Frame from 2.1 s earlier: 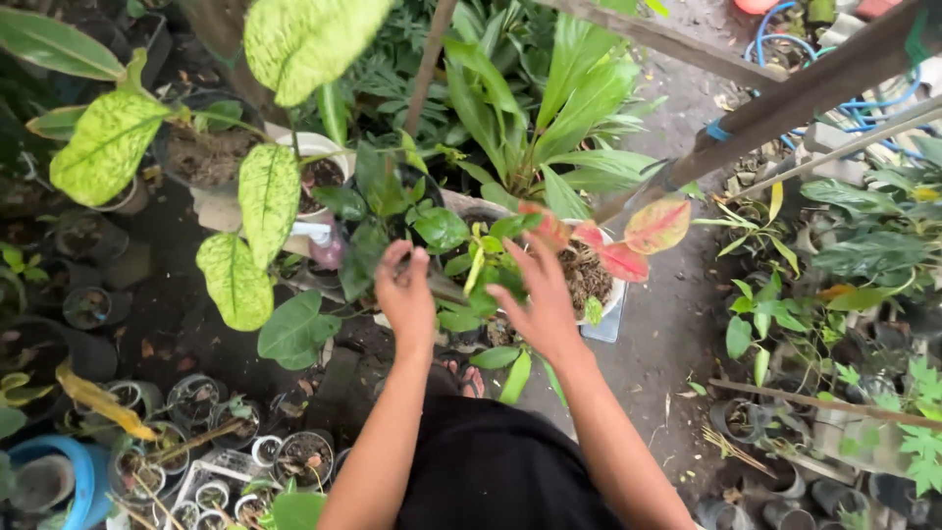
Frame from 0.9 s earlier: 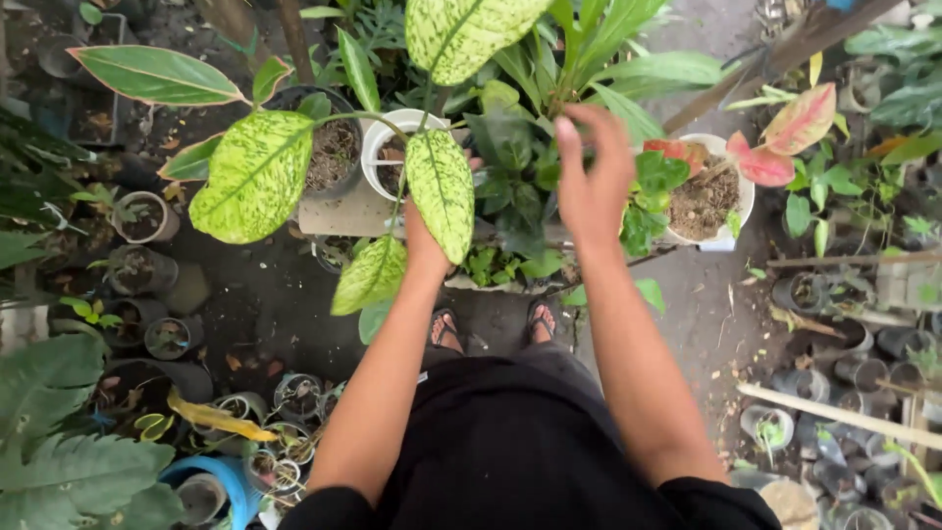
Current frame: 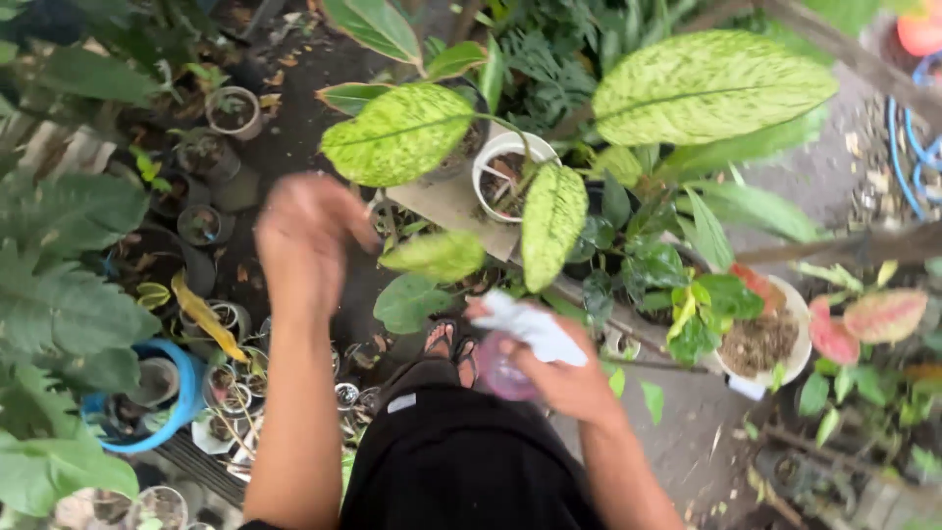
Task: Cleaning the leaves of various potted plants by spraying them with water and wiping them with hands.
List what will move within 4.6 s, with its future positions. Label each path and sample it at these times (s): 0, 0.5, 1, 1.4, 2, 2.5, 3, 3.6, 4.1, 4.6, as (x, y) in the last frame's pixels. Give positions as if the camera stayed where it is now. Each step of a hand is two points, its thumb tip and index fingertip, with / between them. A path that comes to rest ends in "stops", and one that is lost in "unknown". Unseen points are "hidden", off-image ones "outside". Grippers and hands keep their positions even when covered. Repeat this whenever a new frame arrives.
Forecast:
pink spray bottle with white trigger head: (514, 350) (460, 290) (366, 193) (362, 196) (372, 216) (436, 238) (437, 205) hidden hidden hidden
left hand: (297, 189)/(342, 196) (360, 128)/(349, 89) (358, 13)/(368, 3) (357, 57)/(358, 30) (358, 87)/(378, 75) (440, 81)/(446, 71) outside outside outside (377, 106)/(391, 82)
right hand: (499, 347)/(494, 322) (426, 275)/(426, 249) (342, 174)/(354, 146) (358, 167)/(378, 163) (355, 194)/(380, 174) (422, 233)/(446, 209) (452, 214)/(453, 188) (250, 57)/(301, 1) (240, 44)/outside (382, 155)/(392, 137)

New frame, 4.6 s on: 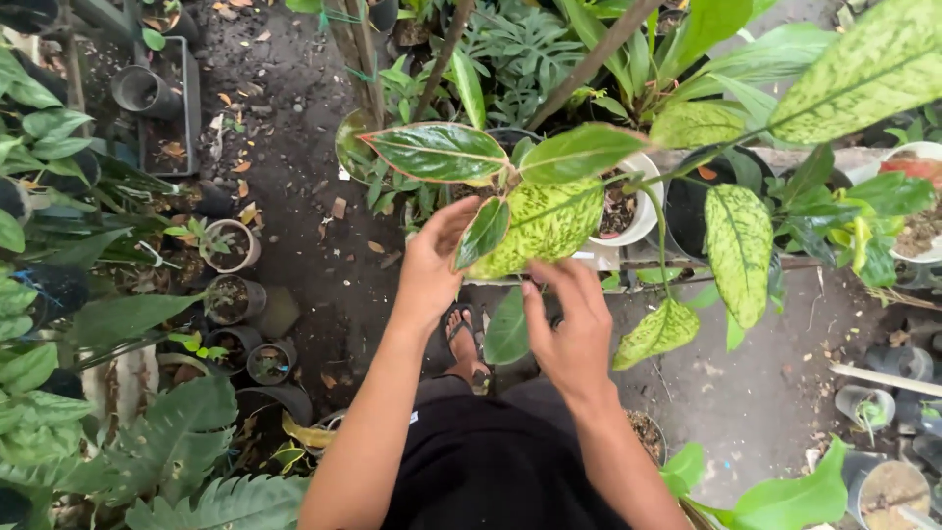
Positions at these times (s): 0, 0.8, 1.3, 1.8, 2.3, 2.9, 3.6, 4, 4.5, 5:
pink spray bottle with white trigger head: hidden (569, 278) (649, 375) (659, 392) (607, 373) (738, 355) (848, 383) (909, 390) (884, 382) (864, 440)
left hand: (489, 236)/(474, 196) (519, 276)/(524, 266) (447, 276)/(498, 246) (574, 158)/(562, 53) (577, 175)/(566, 167) (830, 103)/(789, 27) (919, 174)/(940, 23) (937, 67)/(923, 59) (766, 296)/(686, 240) (682, 342)/(630, 298)
right hand: (530, 283)/(531, 261) (565, 282)/(569, 267) (653, 361)/(690, 368) (656, 394)/(664, 295) (598, 369)/(602, 280) (759, 335)/(851, 257) (868, 356)/outside (916, 363)/outside (860, 365)/(855, 284) (848, 432)/(788, 381)

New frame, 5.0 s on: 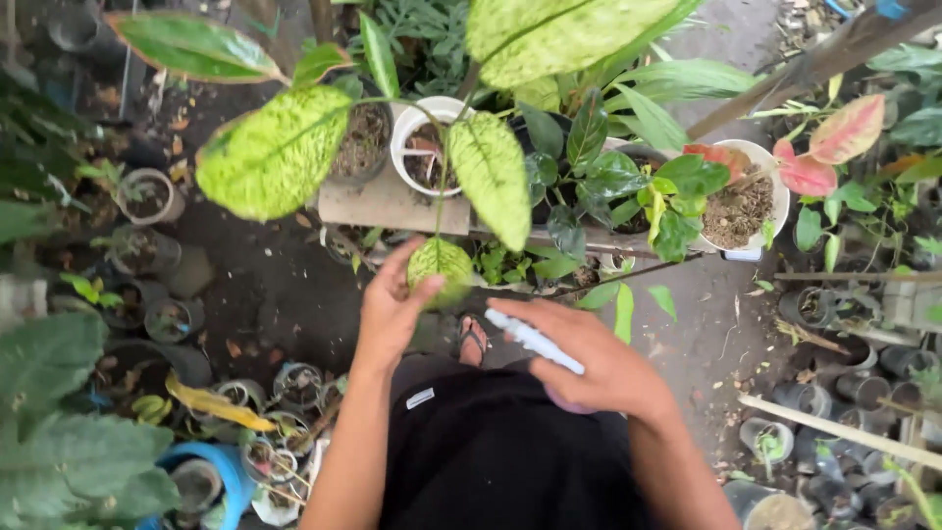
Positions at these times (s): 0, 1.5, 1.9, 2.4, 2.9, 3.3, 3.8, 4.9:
pink spray bottle with white trigger head: (548, 361) (637, 293) (651, 314) (607, 323) (622, 323) (639, 318) (661, 316) (681, 330)
left hand: (441, 274)/(417, 236) (552, 99)/(532, 88) (524, 209)/(509, 184) (542, 195)/(521, 193) (532, 196)/(521, 197) (539, 186)/(546, 219) (654, 205)/(632, 208) (681, 200)/(679, 230)
right hand: (539, 354)/(490, 300) (632, 271)/(624, 202) (654, 294)/(655, 228) (598, 311)/(576, 254) (614, 312)/(596, 252) (642, 293)/(645, 233) (661, 297)/(668, 231) (679, 310)/(680, 249)

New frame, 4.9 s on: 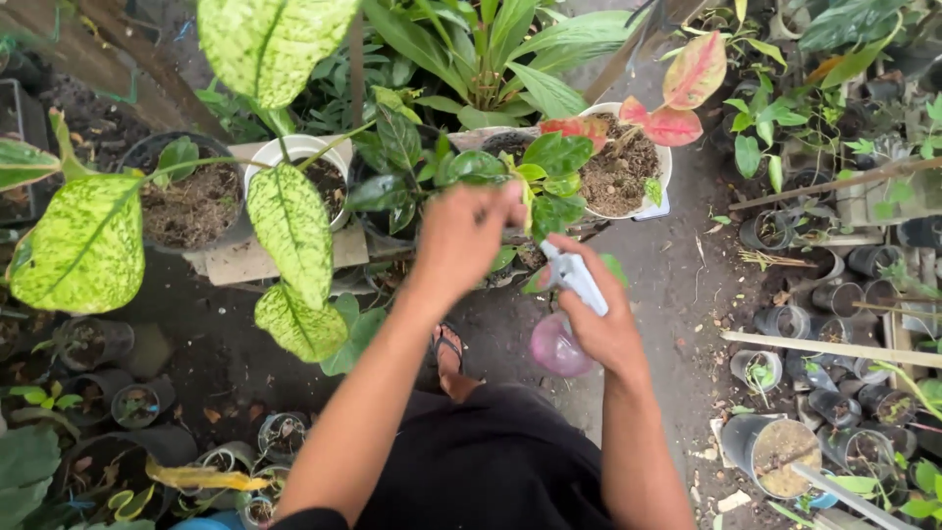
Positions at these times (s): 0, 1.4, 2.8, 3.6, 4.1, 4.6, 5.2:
pink spray bottle with white trigger head: (567, 319) (563, 325) (574, 324) (466, 373) (448, 347) (424, 362) (415, 330)
left hand: (519, 195)/(530, 224) (521, 213)/(515, 219) (459, 198)/(468, 181) (330, 327)/(330, 325) (337, 368)/(321, 381) (341, 364)/(339, 364) (332, 349)/(341, 337)
right hand: (562, 299)/(548, 238) (558, 304)/(546, 246) (573, 307)/(575, 244) (451, 368)/(418, 329) (442, 342)/(402, 326) (413, 356)/(387, 340) (411, 328)/(394, 310)

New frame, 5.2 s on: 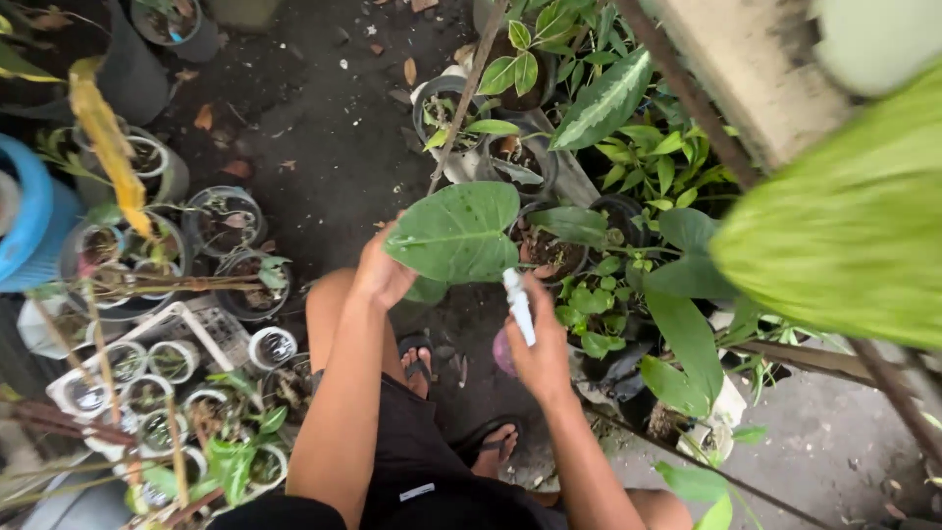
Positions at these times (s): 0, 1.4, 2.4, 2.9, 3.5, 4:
pink spray bottle with white trigger head: (514, 331) hidden hidden (460, 284) (507, 354) (495, 364)
left hand: (395, 218)/(420, 221) (413, 202)/(471, 213) (442, 237)/(453, 204) (409, 239)/(415, 202) (461, 230)/(451, 239) (432, 217)/(462, 190)
right hand: (512, 324)/(525, 280) (438, 253)/(458, 195) (460, 290)/(452, 296) (449, 311)/(471, 283) (508, 345)/(506, 306) (494, 359)/(484, 343)

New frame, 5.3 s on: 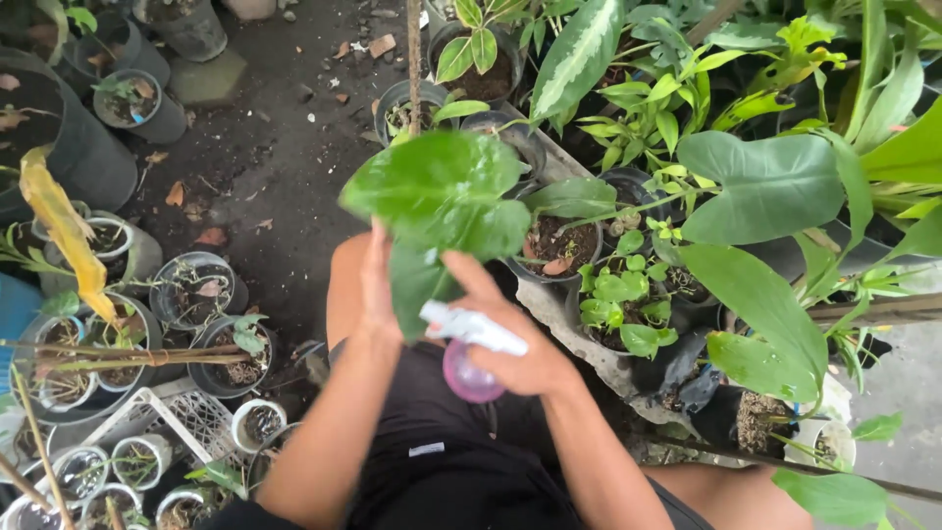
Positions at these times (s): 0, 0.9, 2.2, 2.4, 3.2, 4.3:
pink spray bottle with white trigger head: (474, 356) (475, 319) (554, 401) (592, 368) (738, 390) (541, 383)
left hand: (378, 215)/(429, 207) (418, 253)/(457, 276) (397, 305)/(440, 285) (543, 303)/(554, 294) (738, 196)/(735, 168) (742, 109)/(743, 132)
right hand: (461, 351)/(435, 318) (457, 321)/(427, 282) (539, 385)/(519, 379) (591, 354)/(579, 326) (726, 375)/(724, 327) (544, 403)/(545, 390)

